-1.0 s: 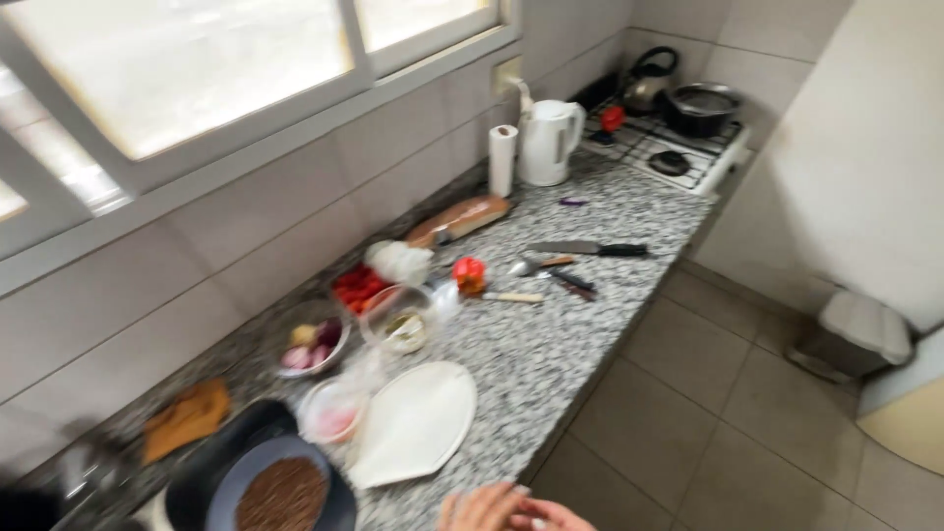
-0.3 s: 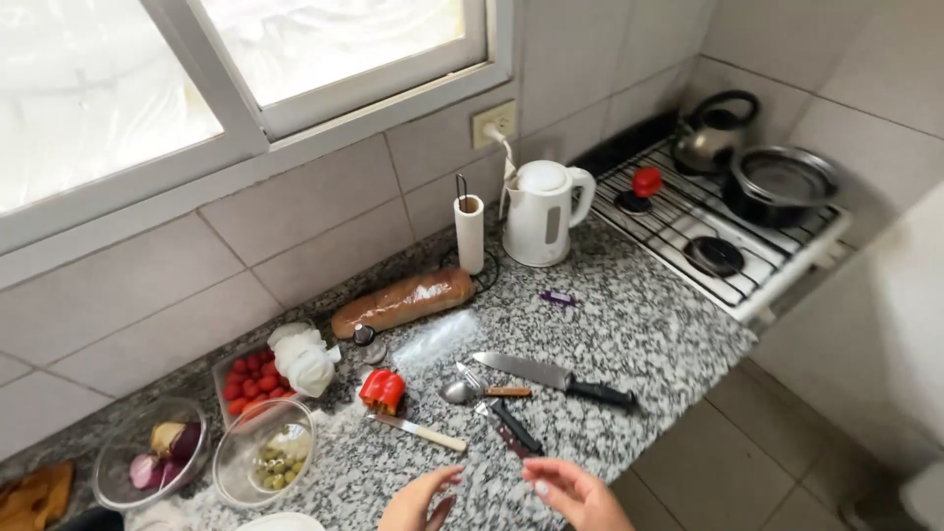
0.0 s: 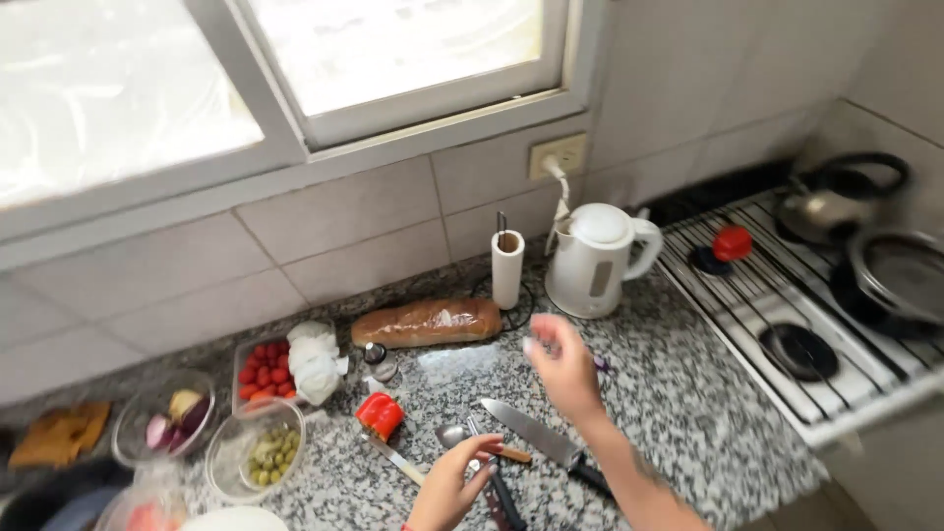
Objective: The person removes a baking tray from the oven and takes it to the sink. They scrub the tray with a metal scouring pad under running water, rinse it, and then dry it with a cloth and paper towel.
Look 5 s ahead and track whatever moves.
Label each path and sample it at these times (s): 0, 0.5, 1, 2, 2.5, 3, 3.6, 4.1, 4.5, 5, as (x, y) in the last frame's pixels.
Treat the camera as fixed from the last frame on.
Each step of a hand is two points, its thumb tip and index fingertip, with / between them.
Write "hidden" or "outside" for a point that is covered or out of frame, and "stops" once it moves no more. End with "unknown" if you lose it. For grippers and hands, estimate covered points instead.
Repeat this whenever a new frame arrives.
white paper towel roll: (506, 270) (512, 274) (526, 274) (508, 343) hidden hidden hidden hidden hidden hidden
left hand: (489, 466)/(501, 440) (507, 307)/(479, 282) (505, 294)/(499, 287) outside outside outside outside outside outside outside
right hand: (527, 346)/(531, 324) (505, 243)/(506, 240) (510, 240)/(507, 242) (432, 443)/(433, 434) outside outside outside outside outside outside

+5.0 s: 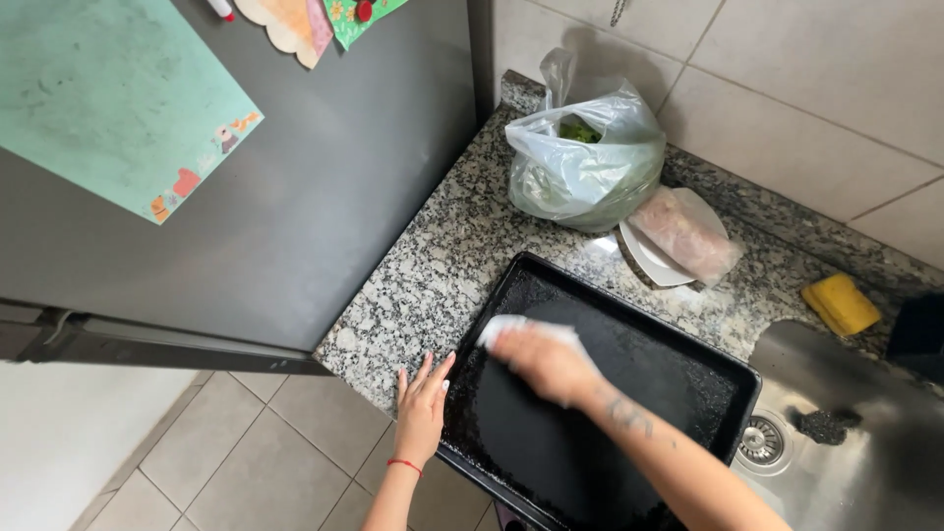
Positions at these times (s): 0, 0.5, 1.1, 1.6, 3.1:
black baking tray: (597, 401) (579, 404) (582, 407) (575, 410) (547, 385)
white paper towel sheet: (531, 339) (706, 388) (727, 486) outside outside
left hand: (442, 386)/(455, 355) (445, 384)/(458, 354) (446, 382)/(460, 354) (479, 394)/(462, 357) (525, 518)/outside
right hand: (512, 363)/(493, 348) (651, 393)/(672, 361) unknown

